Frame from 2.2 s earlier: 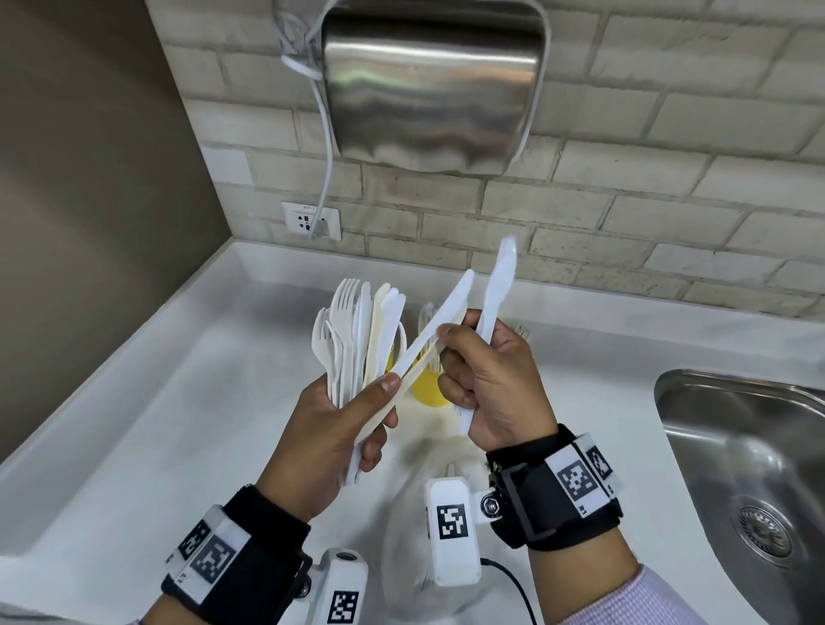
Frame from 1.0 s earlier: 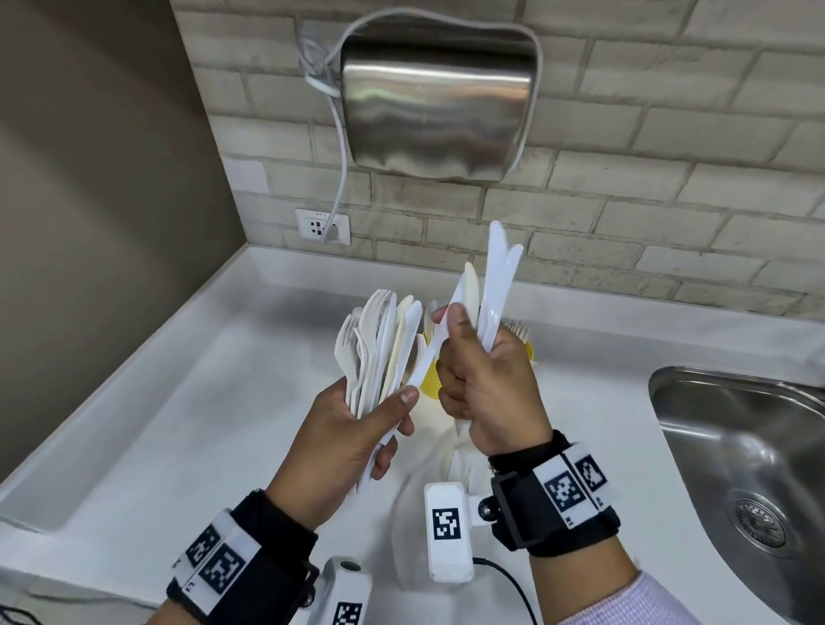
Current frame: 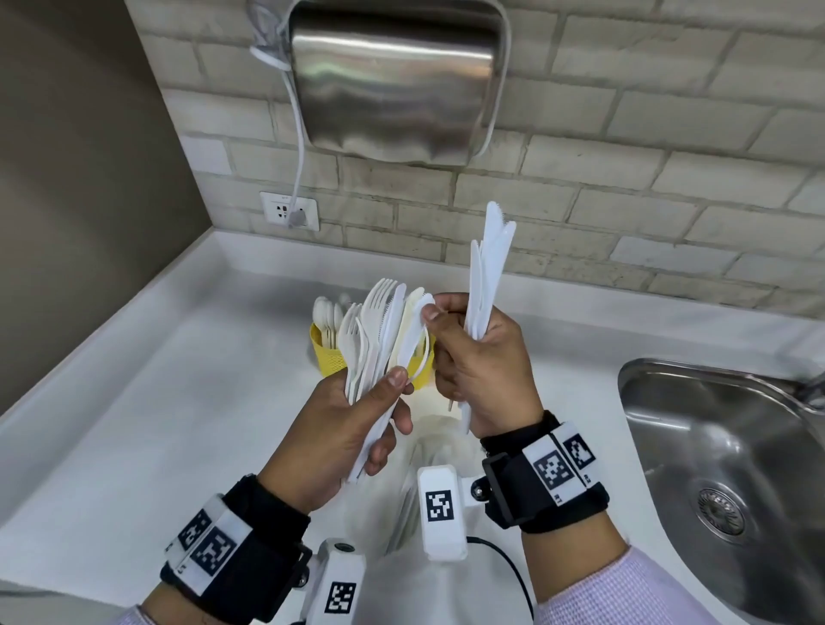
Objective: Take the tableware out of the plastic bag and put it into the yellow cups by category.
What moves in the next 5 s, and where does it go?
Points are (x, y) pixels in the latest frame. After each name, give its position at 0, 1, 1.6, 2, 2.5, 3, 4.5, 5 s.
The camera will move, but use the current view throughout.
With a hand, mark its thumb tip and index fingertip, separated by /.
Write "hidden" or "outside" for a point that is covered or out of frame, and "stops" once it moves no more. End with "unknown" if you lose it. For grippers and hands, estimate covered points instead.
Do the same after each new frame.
bunch of white plastic forks: (378, 362) (456, 364) (460, 360) (461, 360) (470, 361) (490, 361) (470, 367) (484, 364)
bunch of white plastic knives: (481, 303) (564, 295) (543, 298) (528, 305) (562, 290) (581, 297) (578, 309) (615, 298)
left hand: (394, 368)/(406, 393) (489, 380)/(480, 389) (472, 352)/(485, 383) (480, 350)/(482, 382) (496, 358)/(485, 382) (518, 373)/(502, 381) (506, 386)/(517, 377) (524, 388)/(529, 377)
right hand: (432, 309)/(431, 313) (516, 305)/(525, 315) (506, 321)/(515, 328) (493, 329)/(511, 345) (519, 301)/(537, 309) (555, 295)/(532, 303) (521, 309)/(536, 343) (558, 292)/(576, 338)

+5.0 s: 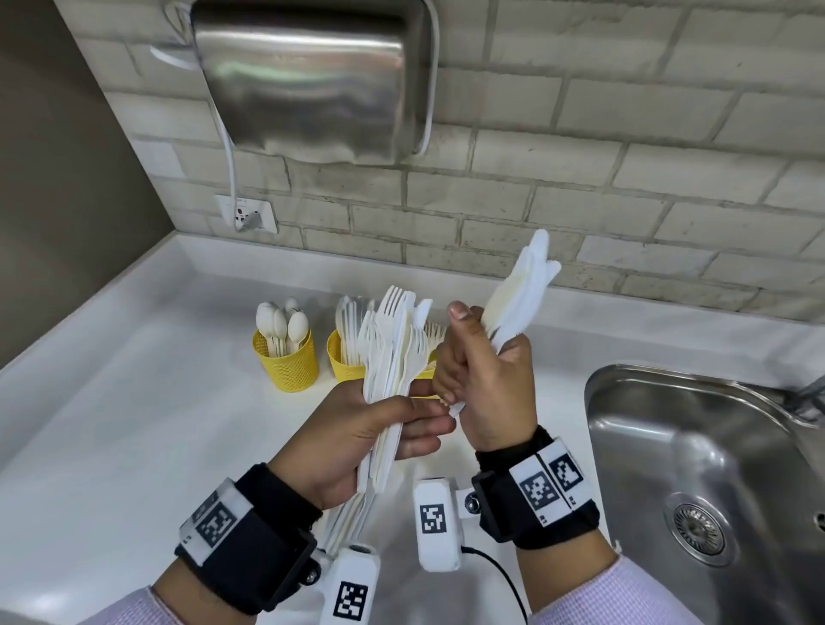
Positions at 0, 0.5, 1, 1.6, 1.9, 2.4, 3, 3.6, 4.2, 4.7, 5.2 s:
bunch of white plastic forks: (388, 380) (382, 378) (385, 383) (370, 377) (358, 376) (350, 372) (356, 357) (340, 359) (352, 365) (364, 364) (365, 368)
bunch of white plastic knives: (509, 313) (451, 312) (477, 310) (494, 305) (488, 309) (503, 302) (479, 297) (390, 349) (462, 312) (459, 300) (482, 282)
left hand: (428, 407)/(439, 395) (418, 399)/(422, 399) (416, 403)/(416, 413) (386, 371)/(407, 400) (387, 376)/(393, 398) (370, 370)/(381, 391) (383, 369)/(383, 387) (377, 398)/(384, 408) (379, 373)/(388, 376) (389, 385)/(388, 392) (387, 388)/(386, 396)
right hand: (449, 305)/(466, 356) (412, 337)/(426, 341) (439, 333)/(443, 350) (438, 320)/(438, 308) (427, 330)/(428, 320) (463, 297)/(456, 312) (439, 294)/(433, 320) (341, 354)/(357, 403) (398, 313)/(404, 350) (415, 312)/(414, 321) (437, 293)/(438, 309)

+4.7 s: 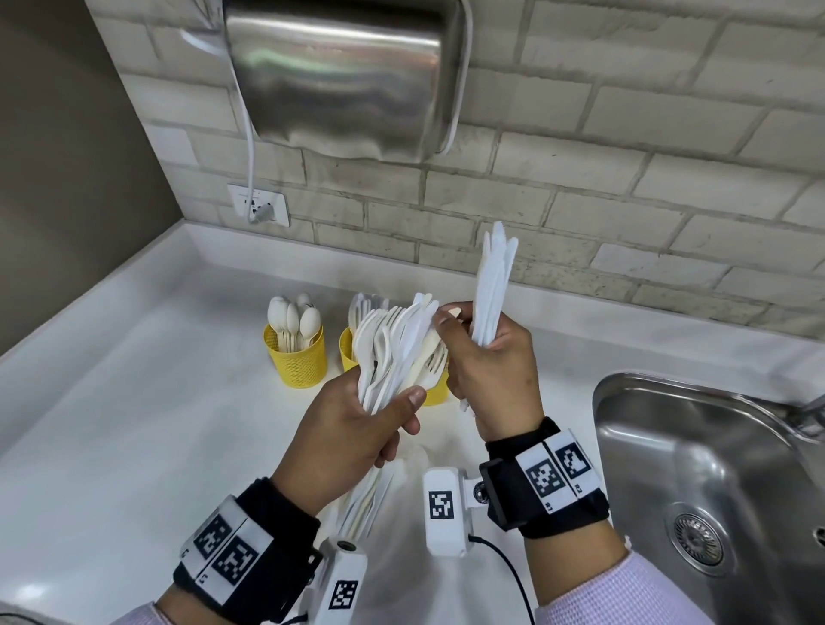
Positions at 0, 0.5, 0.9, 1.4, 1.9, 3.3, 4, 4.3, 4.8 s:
bunch of white plastic knives: (489, 304) (514, 287) (496, 298) (544, 310) (602, 274) (505, 285) (526, 278) (513, 283) (502, 289)
left hand: (414, 387)/(411, 394) (413, 390)/(410, 397) (413, 387)/(413, 394) (415, 387)/(412, 404) (418, 384)/(417, 409) (429, 401)/(436, 402) (425, 407)/(432, 410) (427, 404)/(428, 414) (425, 405)/(424, 418)
right hand: (442, 314)/(442, 323) (466, 296)/(467, 312) (449, 310)/(454, 338) (540, 276)/(509, 280) (556, 243)/(551, 293) (445, 315)/(452, 314) (461, 301)/(472, 305) (456, 309)/(476, 329) (458, 300)/(448, 322)

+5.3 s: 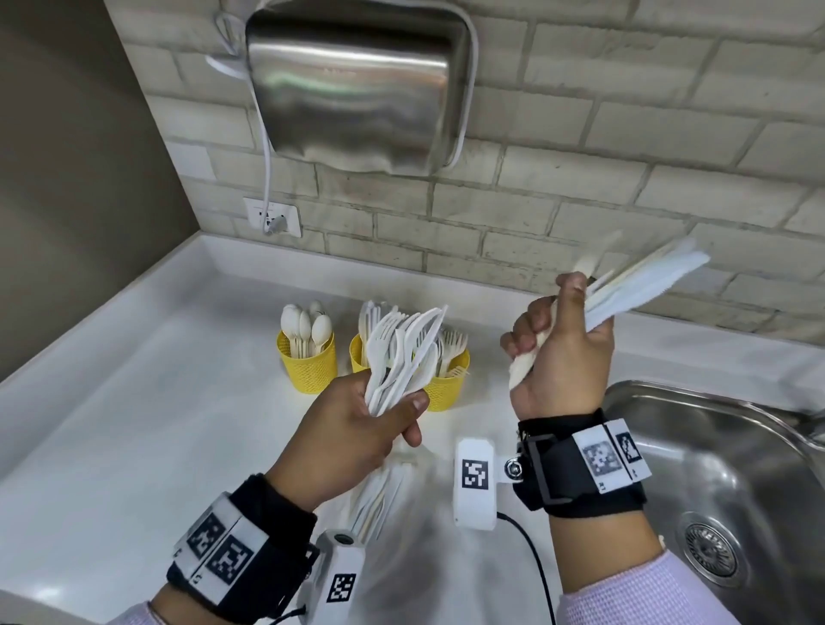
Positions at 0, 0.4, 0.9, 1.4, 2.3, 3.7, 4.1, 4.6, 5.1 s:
bunch of white plastic forks: (396, 366) (396, 362) (407, 364) (411, 367) (360, 382) (310, 374) (316, 367) (329, 359) (364, 350)
bunch of white plastic knives: (606, 296) (495, 309) (516, 305) (568, 295) (541, 292) (386, 289) (355, 312) (352, 305) (352, 305)
left hand: (421, 389)/(423, 406) (412, 383)/(410, 405) (423, 383)/(419, 381) (424, 383)/(433, 386) (393, 361)/(405, 383) (346, 369)/(330, 390) (350, 367)/(326, 393) (364, 362)/(344, 389) (394, 364)/(399, 374)
right hand: (569, 278)/(556, 290) (437, 327)/(439, 327) (462, 316)/(472, 334) (518, 292)/(514, 299) (455, 268)/(473, 290) (384, 297)/(401, 329) (358, 314)/(384, 320) (395, 294)/(397, 305) (383, 349)/(386, 344)

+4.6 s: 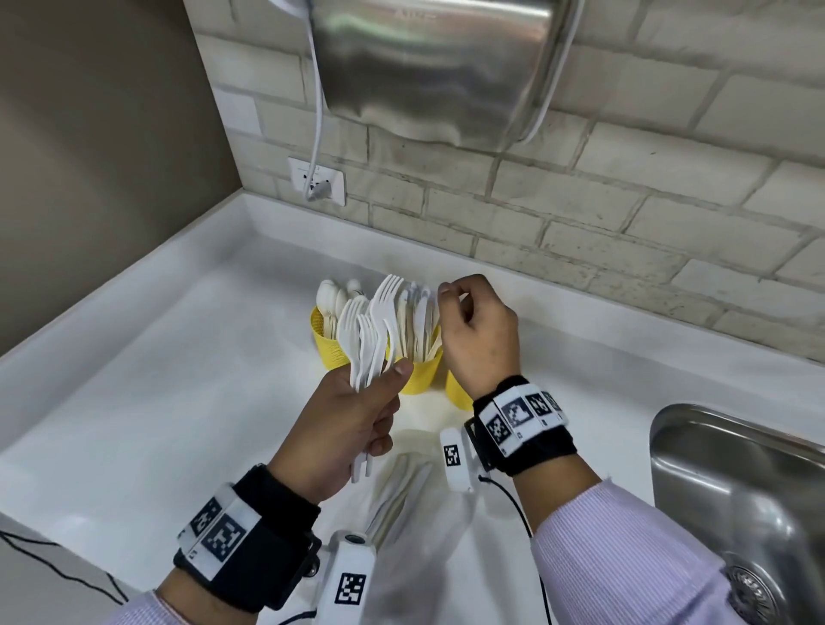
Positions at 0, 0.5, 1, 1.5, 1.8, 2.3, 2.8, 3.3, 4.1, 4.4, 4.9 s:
bunch of white plastic forks: (369, 357) (411, 355) (425, 359) (435, 358) (447, 372) (431, 360) (425, 371) (431, 379) (409, 338) (418, 349) (466, 359)
left hand: (406, 364)/(382, 394) (443, 375)/(450, 391) (461, 395)/(464, 393) (455, 380)/(450, 401) (443, 385)/(440, 355) (448, 382)/(444, 400) (449, 368)/(452, 409) (474, 400)/(456, 408) (502, 374)/(455, 389) (495, 376)/(472, 375) (481, 329)/(451, 256)
right hand: (446, 287)/(447, 299) (433, 358)/(436, 351) (452, 351)/(443, 357) (472, 351)/(461, 355) (480, 352)/(465, 331) (494, 333)/(503, 349) (470, 332)/(476, 332) (450, 314)/(445, 294) (402, 442)/(409, 332) (422, 422)/(403, 396) (418, 385)/(445, 436)

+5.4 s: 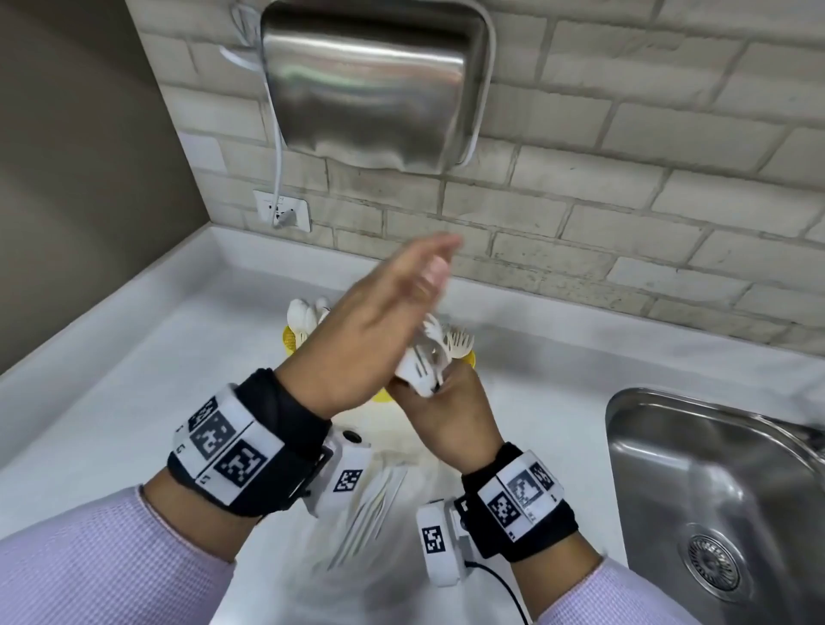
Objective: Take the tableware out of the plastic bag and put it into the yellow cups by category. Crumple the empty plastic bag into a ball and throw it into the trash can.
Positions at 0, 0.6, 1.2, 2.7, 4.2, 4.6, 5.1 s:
bunch of white plastic forks: (420, 365) (447, 320) (510, 310) (452, 355) stops
clear plastic bag: (369, 522) (369, 522) (369, 522) (369, 522) (377, 505) (383, 504) (390, 496)
left hand: (432, 260)/(462, 246) (397, 314)/(438, 330) (433, 380)/(434, 375) (398, 365)/(399, 354) (380, 520)/(350, 498) (370, 507)/(360, 484) (371, 506)/(370, 483)
right hand: (387, 373)/(409, 397) (393, 316)/(407, 335) (482, 290)/(489, 313) (441, 354)/(484, 303) (403, 498)/(385, 486) (414, 497)/(376, 470) (421, 477)/(405, 440)

